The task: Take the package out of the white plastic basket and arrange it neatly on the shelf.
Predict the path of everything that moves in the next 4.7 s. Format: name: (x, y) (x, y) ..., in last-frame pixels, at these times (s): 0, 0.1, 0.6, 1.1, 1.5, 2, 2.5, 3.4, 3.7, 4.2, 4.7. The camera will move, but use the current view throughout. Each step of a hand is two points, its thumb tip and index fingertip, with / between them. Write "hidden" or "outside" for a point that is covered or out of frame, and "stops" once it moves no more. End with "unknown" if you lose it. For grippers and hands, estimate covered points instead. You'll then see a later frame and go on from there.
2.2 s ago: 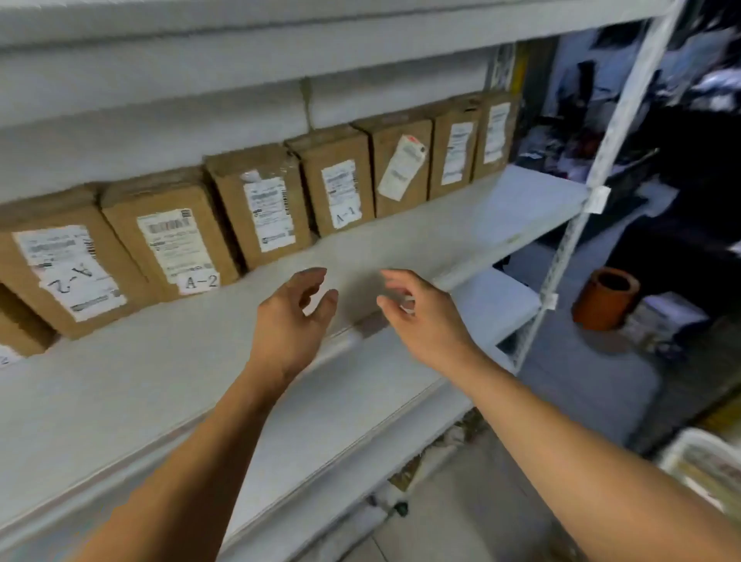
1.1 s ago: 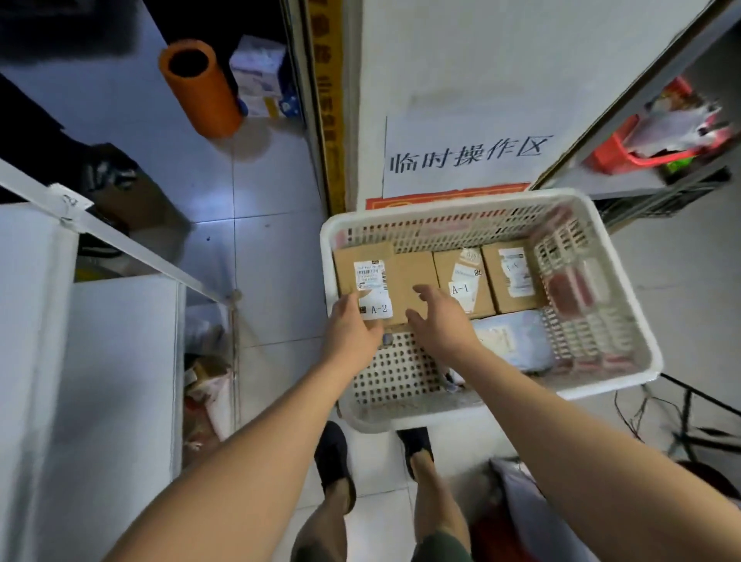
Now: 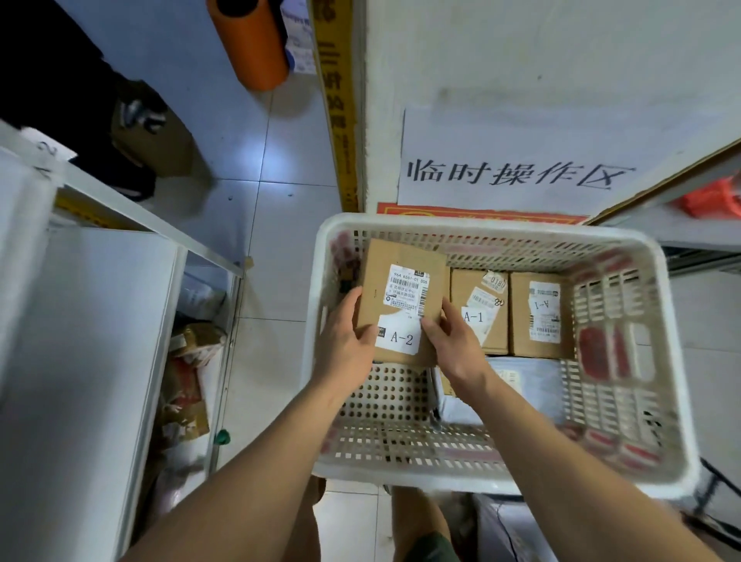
cardboard box labeled A-2: (402, 301) (399, 306) outside hidden hidden hidden hidden hidden hidden hidden hidden
left hand: (373, 326)/(360, 284) (372, 335)/(354, 285) outside unknown
right hand: (419, 315)/(426, 297) (421, 319)/(428, 292) (42, 421)/outside unknown

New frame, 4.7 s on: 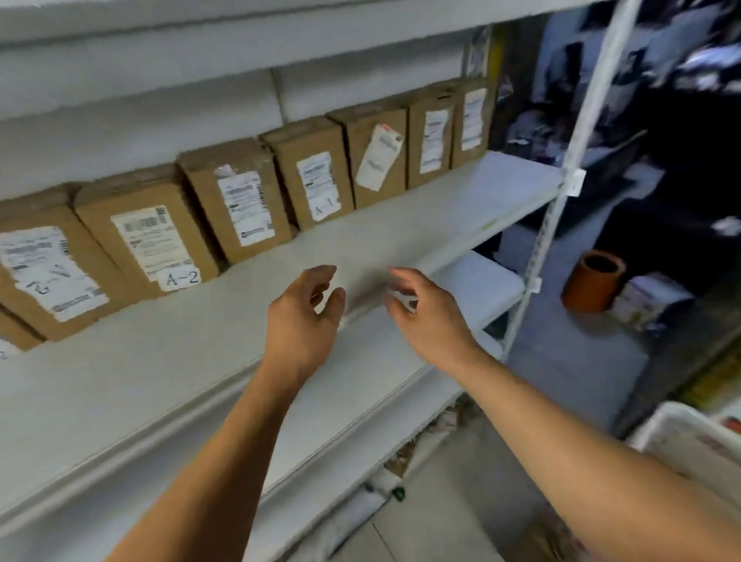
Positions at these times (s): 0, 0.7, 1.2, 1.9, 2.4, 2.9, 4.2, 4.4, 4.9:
pale blue-gray plastic mailer package: hidden outside outside outside outside outside (542, 219) (500, 177) (486, 139)
left hand: (338, 293)/(333, 270) (672, 387)/(666, 371) outside outside outside outside/(734, 502) (532, 250)/(522, 206) (491, 209)/(481, 170) (481, 163)/(469, 126)
right hand: (387, 297)/(388, 272) (720, 424)/(735, 418) outside outside outside outside (585, 248)/(579, 214) (537, 202)/(533, 173) (514, 161)/(515, 135)

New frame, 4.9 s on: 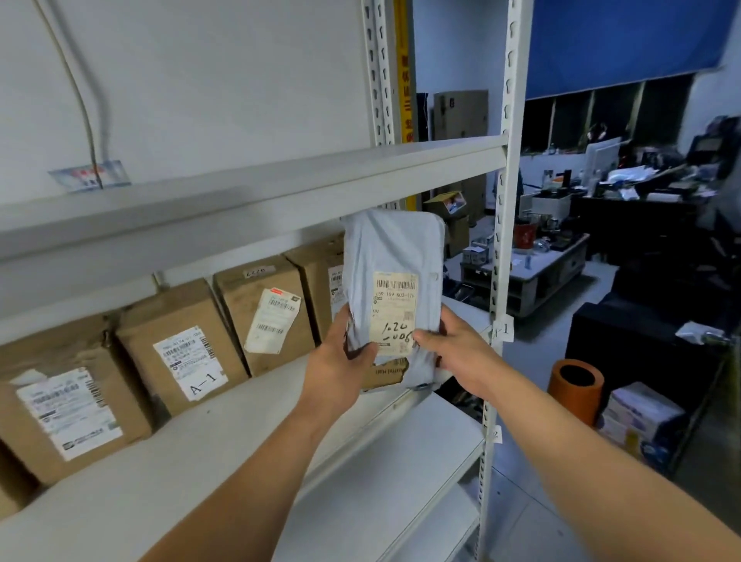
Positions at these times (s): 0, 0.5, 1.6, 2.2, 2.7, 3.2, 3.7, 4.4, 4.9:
pale blue-gray plastic mailer package: (394, 299) (423, 263) (412, 253) (414, 253) stops
left hand: (372, 344)/(356, 301) (405, 297)/(386, 261) (408, 298)/(376, 270) (410, 303)/(376, 281) (432, 366)/(410, 338) outside outside outside outside
right hand: (416, 334)/(414, 305) (435, 295)/(432, 273) (433, 282)/(429, 263) (433, 292)/(438, 266) (473, 377)/(483, 349) outside outside outside outside

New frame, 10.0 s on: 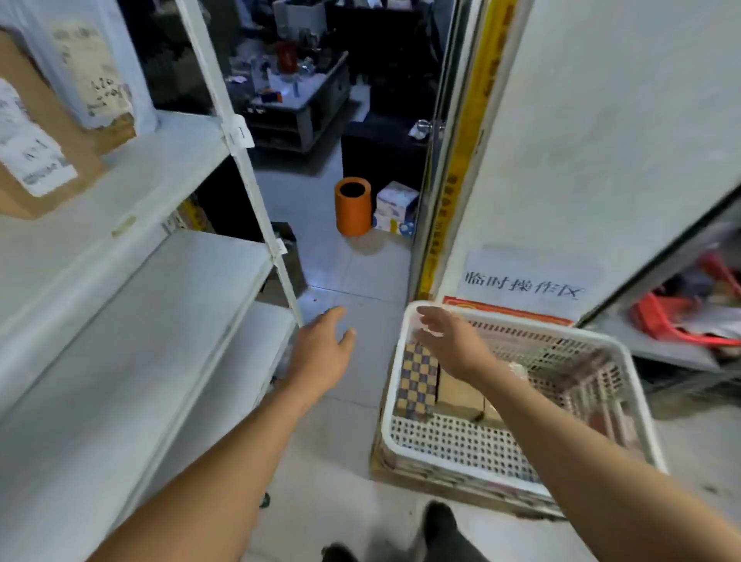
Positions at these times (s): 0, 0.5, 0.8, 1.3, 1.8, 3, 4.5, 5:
A-1 cardboard box with slanted labels and 0180 sticker: (507, 392) (507, 392) (507, 392) (512, 389) (527, 405) (324, 274) outside outside
left hand: (351, 329)/(342, 309) (491, 369)/(478, 353) (509, 395)/(495, 382) (518, 420)/(487, 406) (508, 418)/(502, 400) (311, 336)/(288, 282) outside outside
right hand: (416, 329)/(419, 307) (543, 397)/(545, 384) (544, 408)/(549, 402) (529, 413)/(533, 411) (538, 434)/(541, 418) (371, 307)/(356, 251) outside outside

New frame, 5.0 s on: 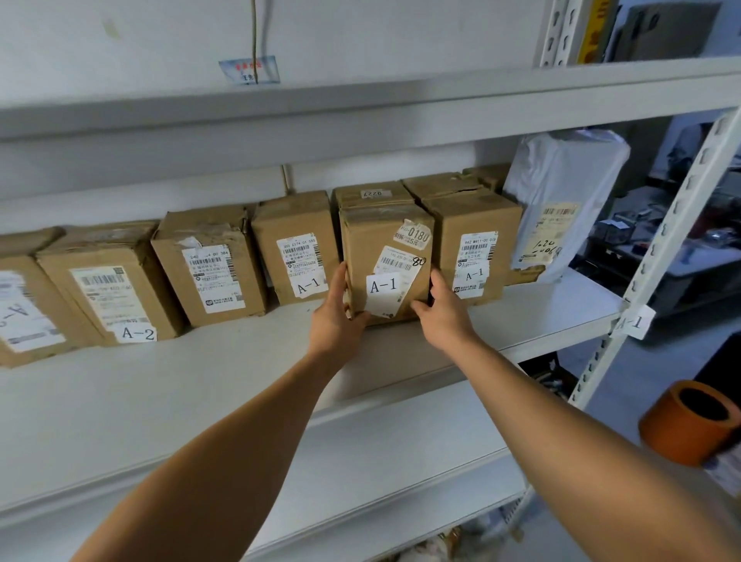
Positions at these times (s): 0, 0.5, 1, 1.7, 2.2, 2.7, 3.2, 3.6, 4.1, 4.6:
left hand: (368, 318)/(344, 260) (367, 343)/(357, 319) outside outside outside outside outside outside outside outside
right hand: (414, 303)/(421, 268) (435, 340)/(445, 310) outside outside outside outside outside outside outside outside

